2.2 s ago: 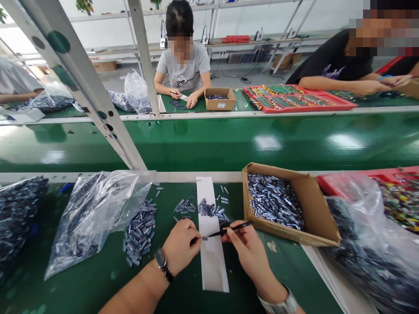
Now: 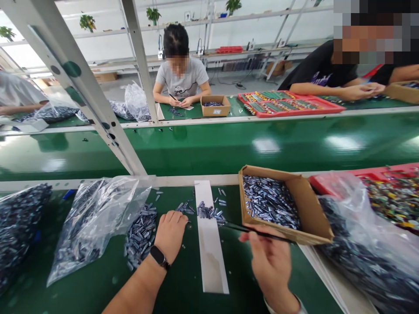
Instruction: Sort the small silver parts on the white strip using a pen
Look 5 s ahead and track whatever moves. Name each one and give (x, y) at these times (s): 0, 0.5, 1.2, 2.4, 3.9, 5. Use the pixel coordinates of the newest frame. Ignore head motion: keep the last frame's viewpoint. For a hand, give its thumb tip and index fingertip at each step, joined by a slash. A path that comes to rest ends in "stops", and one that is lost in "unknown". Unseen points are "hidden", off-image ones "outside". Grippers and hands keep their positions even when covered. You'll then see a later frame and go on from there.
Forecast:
black pen-like tweezers: (258, 233) (224, 223) (225, 222) (228, 231) (287, 232) (224, 223)
left hand: (179, 221)/(186, 223) (192, 236)/(198, 235) (196, 237)/(199, 243) (194, 239)/(199, 244) (182, 225)/(187, 228) (194, 238)/(199, 239)
right hand: (247, 229)/(251, 230) (221, 220)/(223, 222) (220, 218)/(224, 221) (225, 226)/(229, 230) (269, 224)/(269, 224) (221, 219)/(224, 222)

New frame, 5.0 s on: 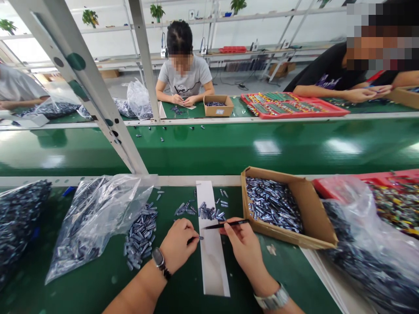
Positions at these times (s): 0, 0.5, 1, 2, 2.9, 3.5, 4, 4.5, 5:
black pen-like tweezers: (227, 224) (226, 224) (229, 225) (230, 232) (231, 232) (230, 234) (229, 243) stops
right hand: (224, 220)/(226, 223) (222, 219)/(226, 223) (227, 220)/(230, 223) (227, 227)/(227, 231) (228, 227)/(228, 231) (228, 229)/(226, 233) (225, 241)/(221, 243) stops

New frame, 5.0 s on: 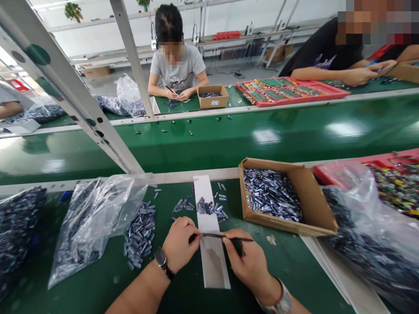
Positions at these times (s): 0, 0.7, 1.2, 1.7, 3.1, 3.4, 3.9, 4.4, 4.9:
black pen-like tweezers: (228, 237) (230, 238) (230, 236) (277, 226) (226, 220) (226, 220) (227, 220) (229, 222) (226, 225)
left hand: (196, 235)/(201, 238) (194, 235)/(202, 238) (194, 231)/(201, 233) (182, 223)/(187, 224) (198, 238)/(202, 233) (197, 236)/(203, 239) stops
right hand: (224, 235)/(220, 237) (225, 236)/(222, 236) (226, 234)/(222, 235) (255, 222)/(257, 220) (222, 217)/(226, 218) (218, 216)/(225, 219) (221, 216)/(227, 219) (225, 218)/(229, 220) (221, 221)/(227, 223)

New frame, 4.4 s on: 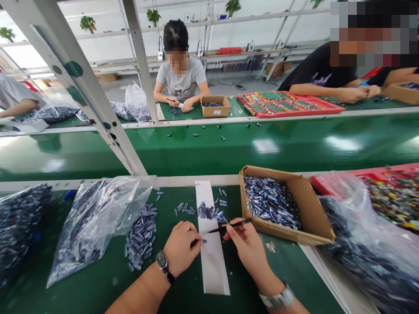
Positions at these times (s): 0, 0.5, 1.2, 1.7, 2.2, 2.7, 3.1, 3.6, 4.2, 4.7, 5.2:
black pen-like tweezers: (229, 227) (227, 230) (227, 231) (227, 232) (229, 233) (313, 245) (226, 226) (226, 225) (225, 224) (227, 224) (229, 231)
right hand: (226, 222)/(229, 225) (223, 225)/(227, 229) (223, 225)/(227, 229) (219, 226)/(226, 230) (226, 229)/(227, 232) (286, 228)/(289, 232) (222, 222)/(226, 224) (222, 221)/(225, 224) (222, 220)/(225, 223) (223, 219)/(228, 223) (223, 225)/(229, 229)

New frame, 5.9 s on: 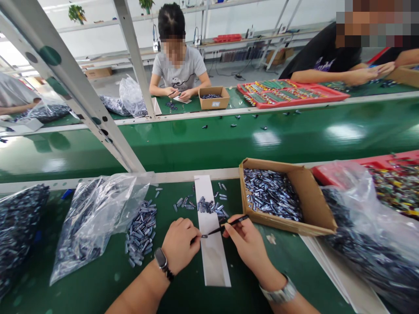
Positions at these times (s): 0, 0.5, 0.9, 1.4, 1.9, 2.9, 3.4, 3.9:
black pen-like tweezers: (228, 226) (230, 226) (253, 224) (231, 220) (228, 220) (230, 221) (228, 223) (227, 224)
left hand: (194, 236)/(200, 240) (192, 237)/(203, 240) (181, 218)/(188, 214) (194, 230)/(202, 235) (194, 233)/(201, 237) (195, 233)/(200, 240) stops
right hand: (222, 221)/(228, 224) (227, 223)/(229, 225) (247, 220)/(252, 223) (228, 218)/(231, 219) (223, 217)/(227, 219) (225, 217)/(232, 219) (223, 220)/(228, 222) (221, 220)/(227, 222)

